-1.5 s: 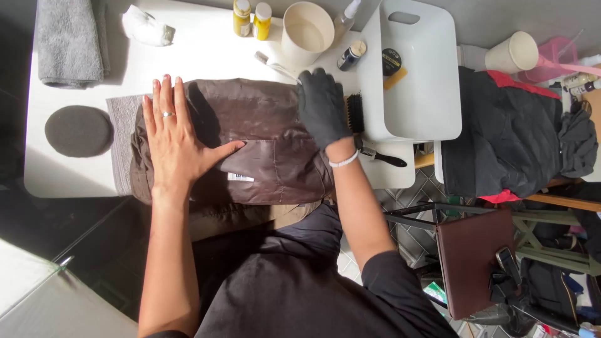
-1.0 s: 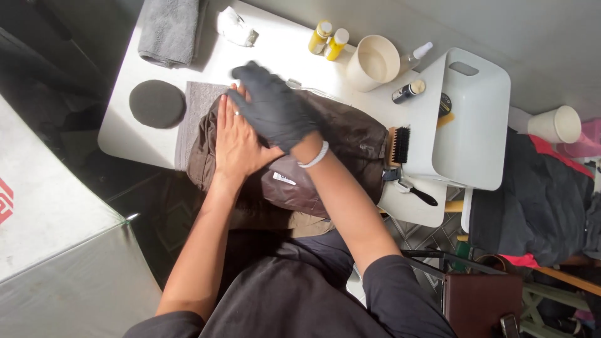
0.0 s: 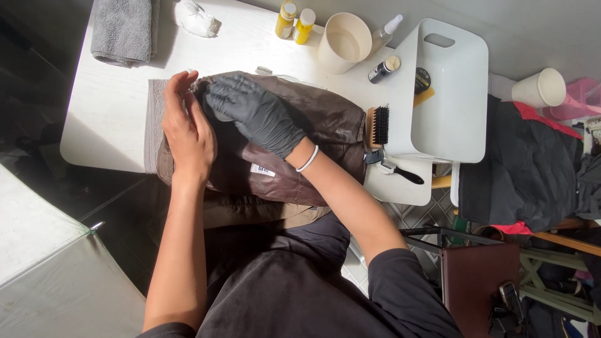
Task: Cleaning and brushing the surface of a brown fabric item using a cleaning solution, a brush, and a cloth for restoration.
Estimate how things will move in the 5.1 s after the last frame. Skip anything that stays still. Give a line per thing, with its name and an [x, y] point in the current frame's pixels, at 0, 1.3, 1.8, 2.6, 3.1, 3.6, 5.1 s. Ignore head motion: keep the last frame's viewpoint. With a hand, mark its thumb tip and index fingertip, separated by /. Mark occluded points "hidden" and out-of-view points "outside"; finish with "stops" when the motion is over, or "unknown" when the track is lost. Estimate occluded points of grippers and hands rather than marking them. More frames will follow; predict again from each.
round dark gray sponge pad: [222, 101] [321, 140] [283, 106] [332, 121] [280, 115] [232, 88] [228, 94]
brown fabric bag: [268, 146] [269, 142] [267, 144] [260, 143] [260, 141] [256, 143] [265, 143]
left hand: [187, 99]/[185, 72] [270, 127]/[235, 75] [275, 139]/[219, 70] [276, 150]/[234, 79] [211, 89]/[210, 83] [184, 86]/[175, 54] [213, 89]/[205, 77]
right hand: [221, 115]/[208, 94] [328, 152]/[306, 143] [285, 124]/[266, 99] [326, 135]/[324, 119] [280, 135]/[266, 117] [240, 104]/[219, 84] [228, 124]/[213, 108]

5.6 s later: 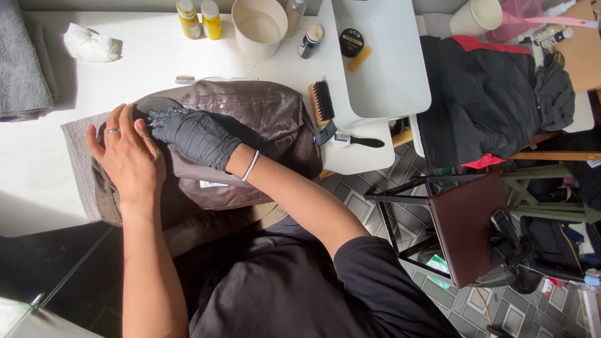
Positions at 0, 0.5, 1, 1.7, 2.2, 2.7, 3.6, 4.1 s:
round dark gray sponge pad: [158, 112] [224, 121] [162, 115] [182, 122] [169, 106] [161, 113] [204, 111] [275, 133]
left hand: [136, 121]/[133, 106] [128, 122]/[128, 102] [120, 128]/[122, 111] [2, 131]/outside [52, 114]/[71, 129] [134, 145]/[126, 102] [192, 115]/[190, 99] [228, 143]/[187, 97]
right hand: [177, 135]/[147, 120] [230, 134]/[223, 130] [182, 129]/[166, 117] [208, 133]/[181, 111] [187, 112]/[160, 100] [167, 135]/[157, 127] [192, 123]/[181, 114] [273, 148]/[267, 144]

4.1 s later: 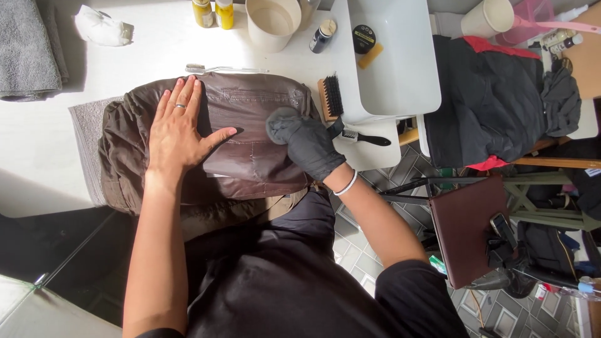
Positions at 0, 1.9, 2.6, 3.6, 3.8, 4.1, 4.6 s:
round dark gray sponge pad: [283, 125] [282, 114] [273, 107] [272, 111] [277, 115] [298, 133] [283, 102]
right hand: [280, 140]/[273, 136] [280, 124]/[266, 115] [250, 129]/[259, 102] [247, 123]/[255, 89] [255, 127]/[262, 92] [273, 137]/[279, 101] [269, 112]/[271, 89]

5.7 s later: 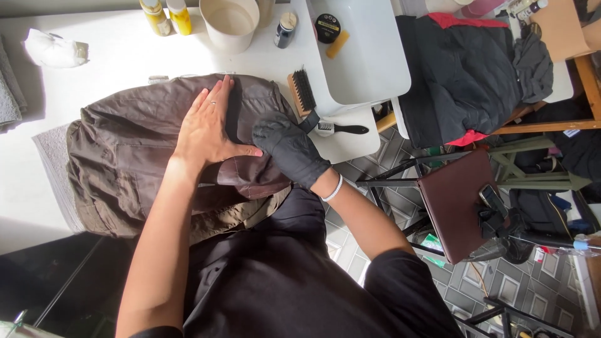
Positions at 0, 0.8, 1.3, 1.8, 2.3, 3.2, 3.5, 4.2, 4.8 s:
round dark gray sponge pad: [269, 129] [130, 121] [211, 128] [181, 108] [175, 104] [172, 126] [221, 129] [190, 132] [157, 115]
brown fabric bag: [183, 152] [182, 153] [188, 152] [189, 160] [195, 160] [203, 164] [200, 162] [205, 163] [193, 178]
left hand: [263, 161]/[227, 77] [108, 124]/[82, 121] [100, 126]/[84, 117] [109, 119]/[85, 101] [138, 126]/[122, 105] [133, 145]/[119, 109] [133, 142]/[118, 111] [133, 138]/[120, 117] [105, 132]/[89, 111]
right hand: [250, 126]/[236, 111] [157, 137]/[138, 127] [229, 140]/[217, 139] [189, 124]/[165, 115] [193, 122]/[176, 121] [188, 140]/[178, 146] [221, 141]/[214, 139] [211, 139]/[202, 147] [174, 127]/[150, 117]

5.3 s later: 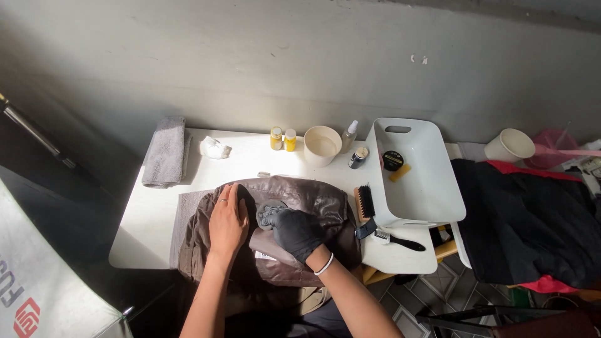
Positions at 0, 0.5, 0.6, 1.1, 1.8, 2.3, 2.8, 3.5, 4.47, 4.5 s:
round dark gray sponge pad: [271, 213] [251, 194] [252, 199] [284, 215] [251, 192] [321, 192] [274, 186] [285, 202] [253, 201] [256, 200]
left hand: [241, 201]/[236, 186] [236, 197]/[233, 183] [238, 197]/[233, 184] [239, 200]/[235, 185] [255, 195]/[249, 180] [270, 205]/[248, 180] [242, 197]/[234, 179] [234, 197]/[231, 180] [241, 196]/[236, 182] [242, 196]/[237, 181]
right hand: [271, 223]/[270, 229] [254, 202]/[247, 195] [247, 206]/[245, 203] [274, 222]/[274, 213] [248, 196]/[252, 196] [318, 196]/[321, 190] [271, 190]/[273, 182] [281, 209]/[276, 200] [245, 226]/[246, 221] [250, 225]/[249, 222]

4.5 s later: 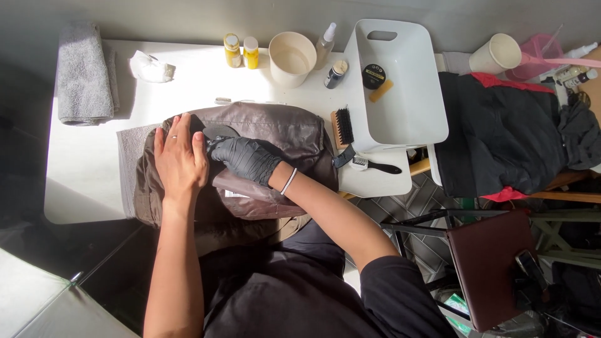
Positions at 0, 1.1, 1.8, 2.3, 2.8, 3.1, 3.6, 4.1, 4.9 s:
round dark gray sponge pad: [219, 136] [210, 123] [278, 120] [225, 113] [261, 112] [212, 142] [318, 147] [231, 118] [199, 132]
left hand: [199, 135]/[190, 116] [185, 154]/[168, 122] [182, 148]/[165, 123] [188, 145]/[172, 127] [161, 140]/[161, 123] [171, 132]/[174, 126] [168, 131]/[172, 127] [203, 134]/[195, 112] [168, 132]/[151, 107]
right hand: [217, 165]/[215, 161] [199, 143]/[194, 132] [247, 125]/[246, 107] [226, 129]/[222, 116] [260, 128]/[249, 113] [212, 160]/[192, 162] [320, 154]/[317, 158] [232, 136]/[227, 130] [197, 143]/[189, 128]

